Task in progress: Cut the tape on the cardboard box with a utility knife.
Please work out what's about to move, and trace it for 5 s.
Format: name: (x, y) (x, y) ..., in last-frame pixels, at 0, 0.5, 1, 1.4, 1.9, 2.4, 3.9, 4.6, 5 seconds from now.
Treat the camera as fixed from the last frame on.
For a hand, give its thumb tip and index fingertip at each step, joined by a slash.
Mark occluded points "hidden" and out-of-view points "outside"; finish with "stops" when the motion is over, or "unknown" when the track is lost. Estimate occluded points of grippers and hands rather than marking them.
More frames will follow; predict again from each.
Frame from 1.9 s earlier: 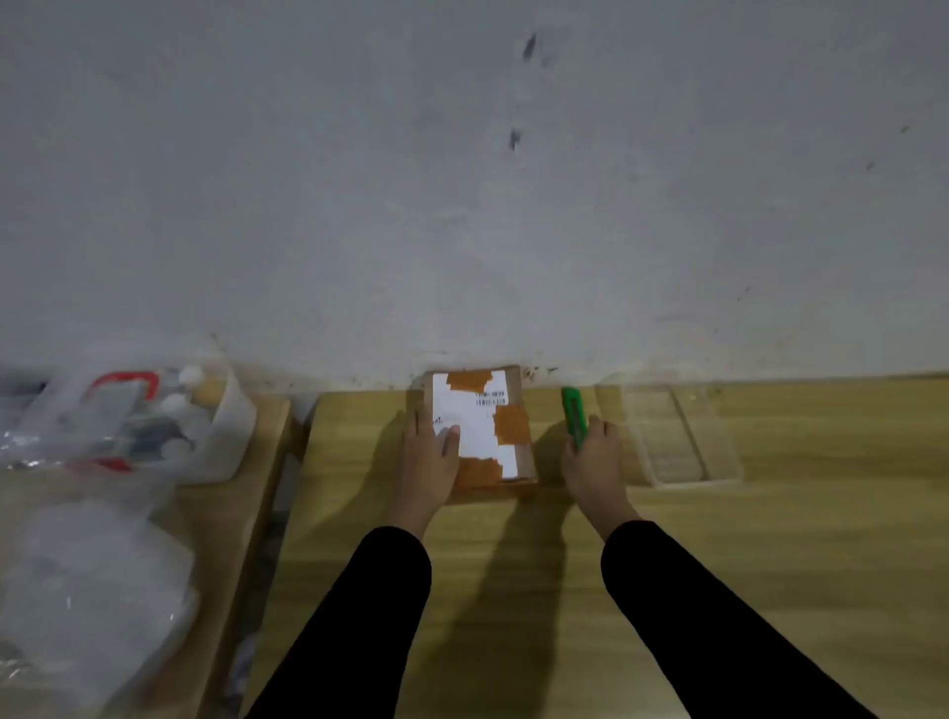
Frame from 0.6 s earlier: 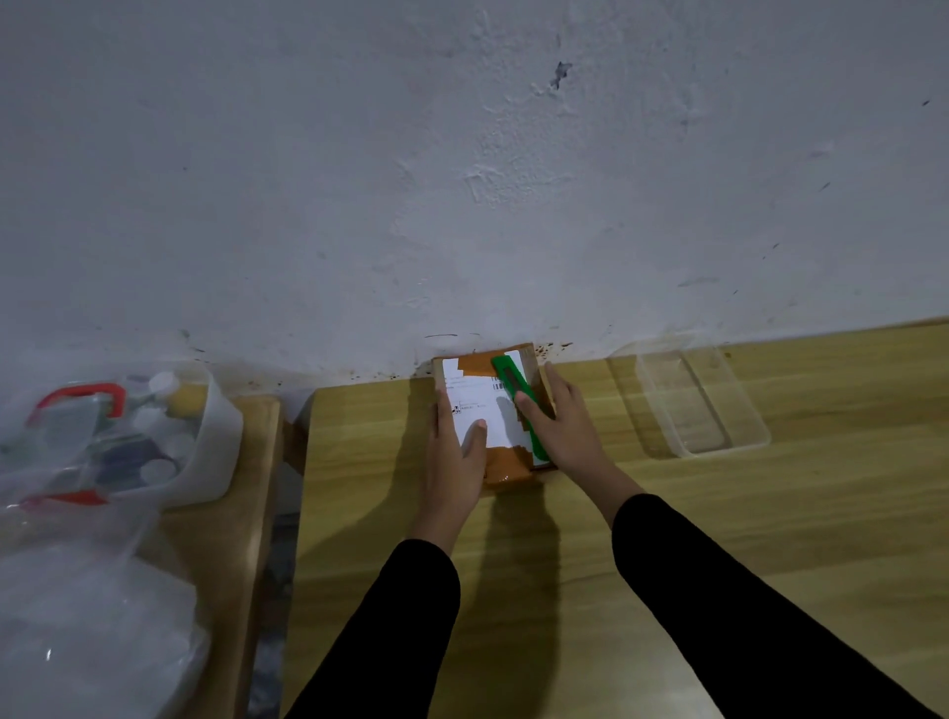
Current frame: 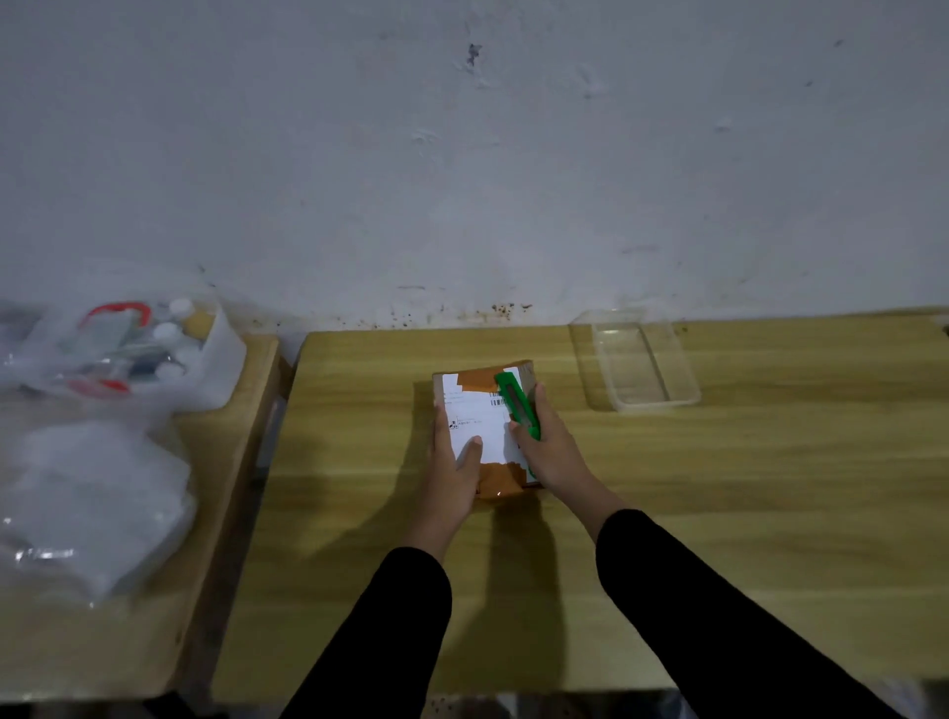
cardboard box with orange tape: (488, 430) (540, 492) (493, 445) (475, 436) (465, 415) (465, 417) (505, 446) stops
green utility knife: (519, 406) (598, 453) (572, 430) (557, 399) (545, 390) (535, 381) (584, 416) (580, 427) (588, 448)
left hand: (480, 435)/(446, 397) (539, 522)/(484, 482) (458, 448)/(430, 413) (479, 450)/(417, 432) (428, 416)/(388, 389) (432, 415)/(393, 390) (504, 460)/(443, 421) stops
right hand: (510, 419)/(539, 378) (609, 473)/(607, 427) (575, 455)/(566, 401) (564, 421)/(564, 380) (550, 400)/(551, 374) (544, 385)/(529, 377) (591, 426)/(584, 400) (589, 434)/(571, 421) (601, 457)/(583, 458)

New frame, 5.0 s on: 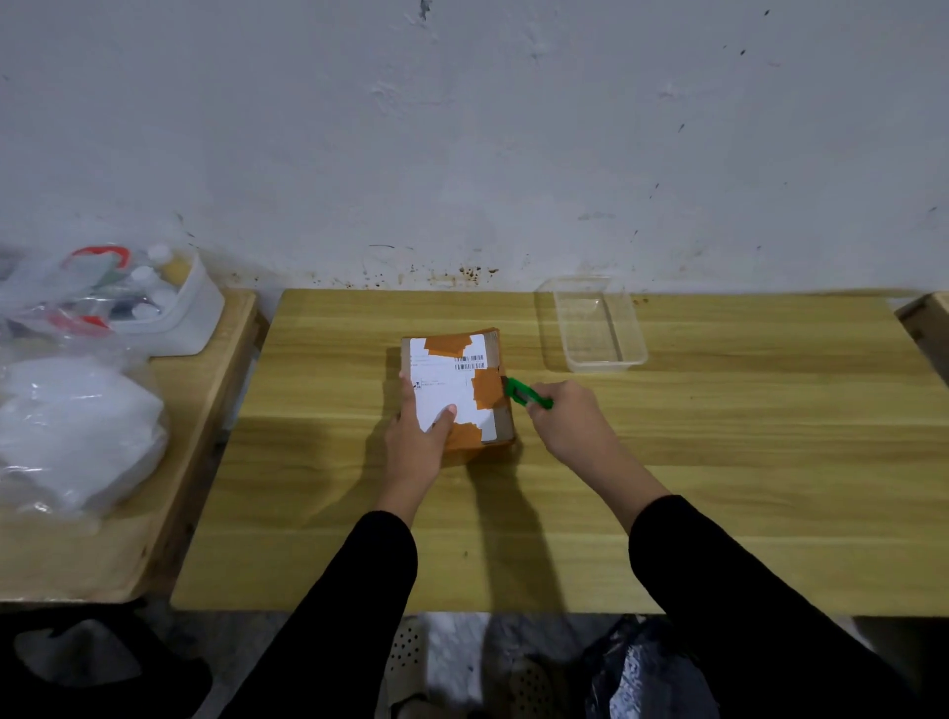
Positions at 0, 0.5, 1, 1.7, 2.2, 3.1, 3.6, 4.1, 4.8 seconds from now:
cardboard box with orange tape: (457, 393) (456, 393) (461, 395) (452, 371) (454, 375) (454, 378) (452, 375) (416, 363) (413, 346)
green utility knife: (528, 393) (548, 431) (550, 381) (542, 369) (532, 357) (547, 411) (566, 377) (527, 354) (509, 316)
left hand: (450, 402)/(402, 371) (448, 399)/(395, 372) (459, 372)/(433, 325) (437, 389)/(385, 363) (442, 393)/(388, 361) (439, 393)/(388, 366) (427, 400)/(385, 381) (356, 355)/(335, 339) (363, 318)/(352, 295)
right hand: (538, 400)/(524, 402) (558, 440)/(544, 419) (554, 392)/(556, 367) (547, 378)/(551, 356) (539, 365)/(526, 349) (559, 422)/(550, 400) (562, 386)/(571, 361) (529, 366)/(533, 338) (508, 328)/(518, 304)

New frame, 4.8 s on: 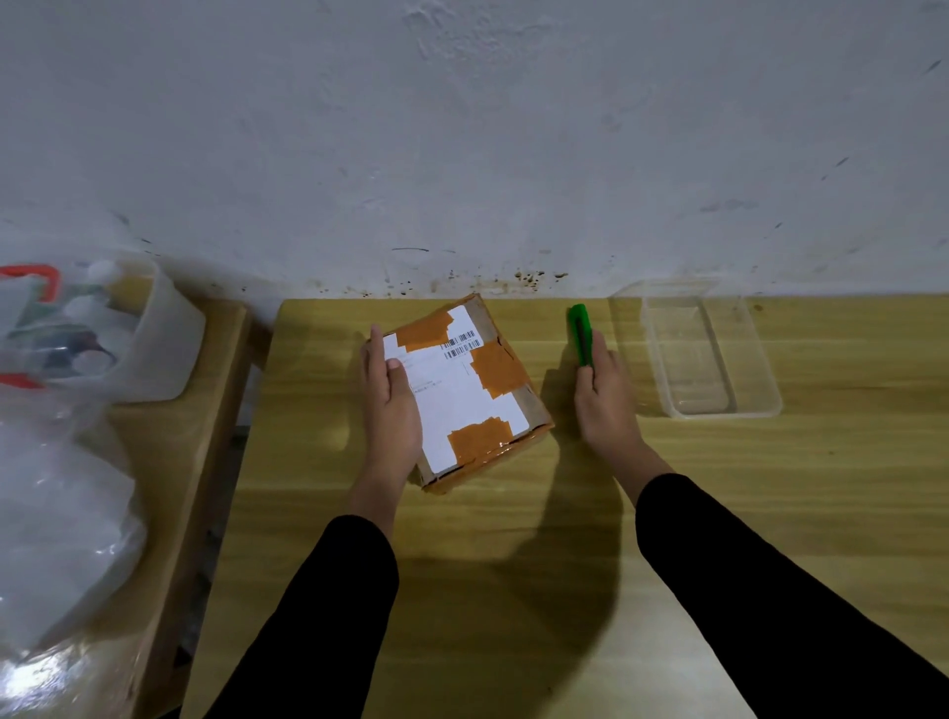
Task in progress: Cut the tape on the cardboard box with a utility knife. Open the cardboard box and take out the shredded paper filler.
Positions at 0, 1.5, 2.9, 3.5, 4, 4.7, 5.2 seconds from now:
cardboard box with orange tape: (461, 391) (447, 395) (583, 569) (582, 575) (579, 521) (589, 512) (589, 512)
bunch of white shredded paper: hidden hidden hidden outside outside (705, 709) (619, 608)
left hand: (393, 357)/(374, 322) (402, 391)/(365, 365) (469, 474)/(460, 439) (465, 481)/(461, 446) (472, 483)/(461, 443) (580, 544)/(563, 443) (565, 584)/(538, 467)
right hand: (586, 361)/(596, 323) (512, 313)/(507, 304) (613, 605)/(607, 564) (633, 565)/(633, 568) (623, 343)/(649, 294) (584, 569)/(561, 460) (579, 564)/(553, 461)

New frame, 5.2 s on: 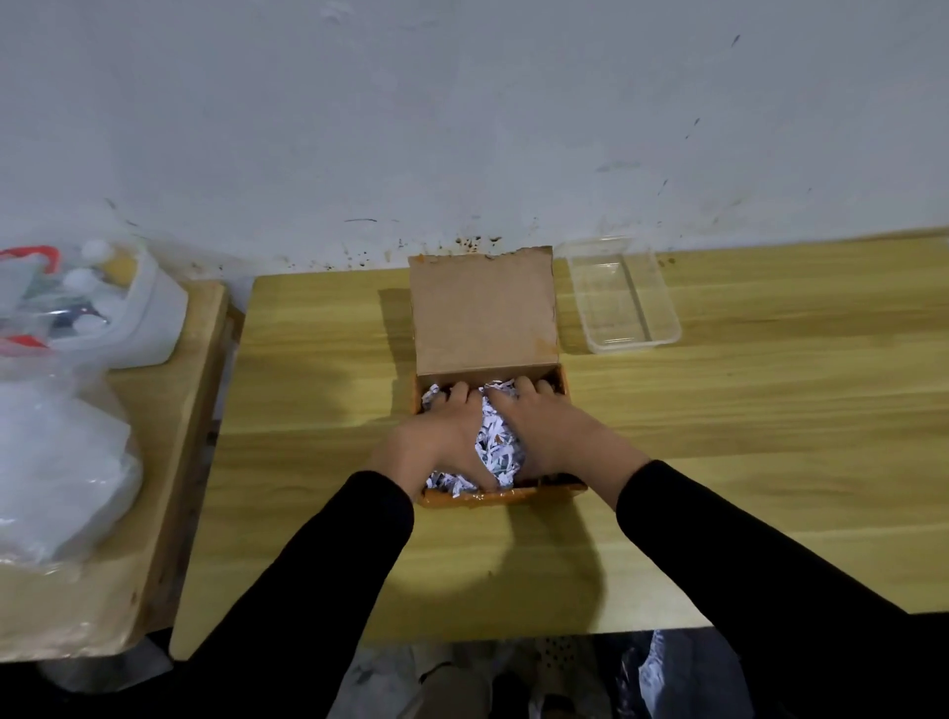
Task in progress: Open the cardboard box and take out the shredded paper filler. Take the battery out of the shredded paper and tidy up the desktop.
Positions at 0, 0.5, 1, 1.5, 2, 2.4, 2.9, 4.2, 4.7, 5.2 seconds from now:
bunch of white shredded paper: (495, 439) (492, 439) (494, 445) (491, 442) (490, 438) (498, 433) (504, 403) (772, 474) (751, 465) (751, 465)
left hand: (498, 485)/(479, 398) (497, 477)/(479, 394) (492, 483)/(481, 398) (487, 475)/(477, 410) (484, 480)/(475, 403) (485, 474)/(477, 393) (492, 456)/(485, 348) (756, 503)/(762, 412) (729, 426)/(718, 372) (461, 436)/(408, 377)
right hand: (513, 472)/(490, 390) (510, 476)/(488, 396) (497, 479)/(492, 396) (492, 479)/(489, 405) (493, 473)/(493, 391) (488, 470)/(494, 382) (505, 449)/(501, 343) (785, 509)/(786, 421) (775, 406)/(762, 359) (545, 463)/(520, 435)

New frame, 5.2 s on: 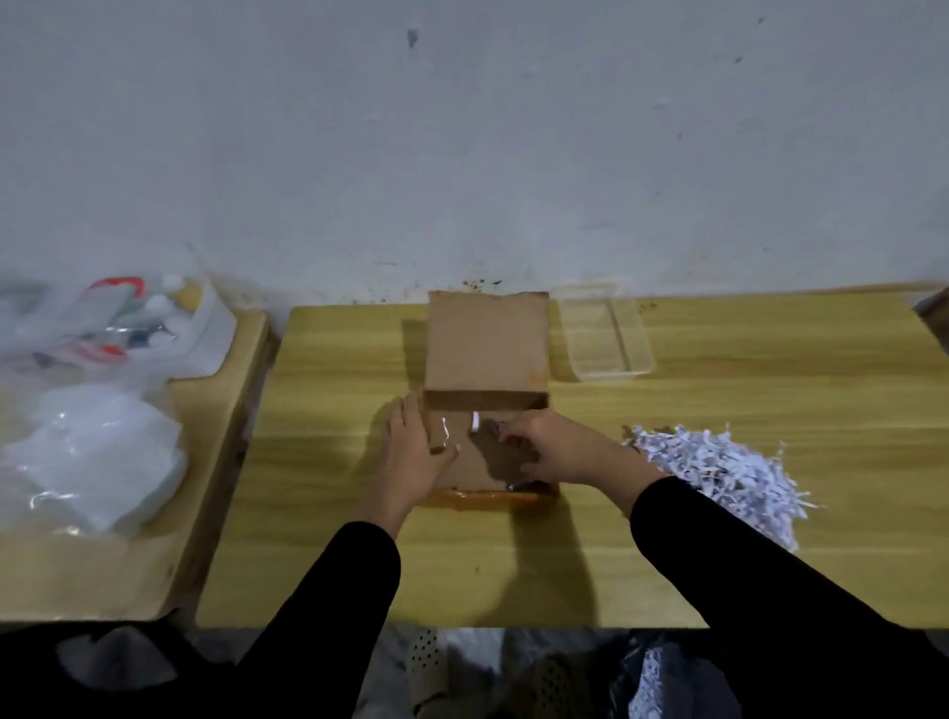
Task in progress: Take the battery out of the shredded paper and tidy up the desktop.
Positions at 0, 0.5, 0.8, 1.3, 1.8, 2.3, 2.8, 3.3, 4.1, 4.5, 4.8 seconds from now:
small white paper scraps: (476, 424) (478, 424) (480, 425) (478, 445) (457, 461) (483, 449) (454, 459) (450, 450) (437, 454) (442, 434) (470, 422)
left hand: (458, 445)/(415, 393) (449, 461)/(423, 411) (450, 458)/(422, 410) (455, 467)/(426, 410) (457, 476)/(431, 415) (453, 467)/(431, 412) (453, 468)/(436, 412) (451, 469)/(432, 414) (450, 473)/(436, 418) (450, 468)/(434, 412) (443, 457)/(431, 411)
right hand: (528, 469)/(508, 445) (491, 455)/(486, 447) (491, 445)/(481, 408) (486, 452)/(457, 430) (470, 453)/(449, 456) (508, 461)/(470, 435) (466, 457)/(458, 454) (459, 452)/(450, 447) (441, 451)/(438, 453) (446, 433)/(440, 433) (464, 417)/(461, 415)

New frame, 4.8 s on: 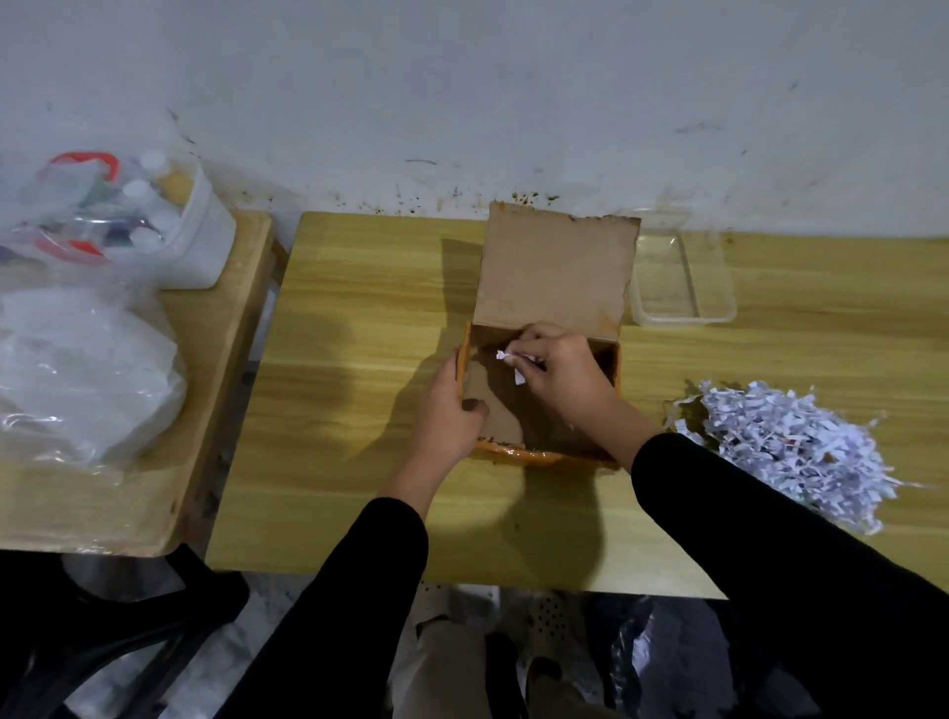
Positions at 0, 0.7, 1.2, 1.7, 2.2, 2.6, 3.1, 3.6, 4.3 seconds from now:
cardboard box with orange tape: (547, 353) (528, 360) stops
bunch of white shredded paper: (786, 449) (816, 456) (854, 437) (861, 446) (860, 436) stops
green battery pack: hidden hidden (809, 446) (809, 446) (801, 435) (826, 431) (836, 308) (758, 292) (771, 303)
left hand: (483, 402)/(470, 349) (815, 462)/(803, 396) (732, 393)/(737, 362) (732, 411)/(722, 390) (727, 413)/(719, 392) (726, 414)/(718, 391) (714, 419)/(706, 396) (725, 413)/(704, 396) (717, 415)/(705, 399)
right hand: (512, 359)/(507, 356) (828, 475)/(829, 428) (928, 471)/(926, 431) (945, 493)/(925, 447) (821, 467)/(822, 434) (845, 453)/(849, 422) (840, 310)/(834, 338) (771, 283)/(782, 286) (771, 505)/(783, 450)

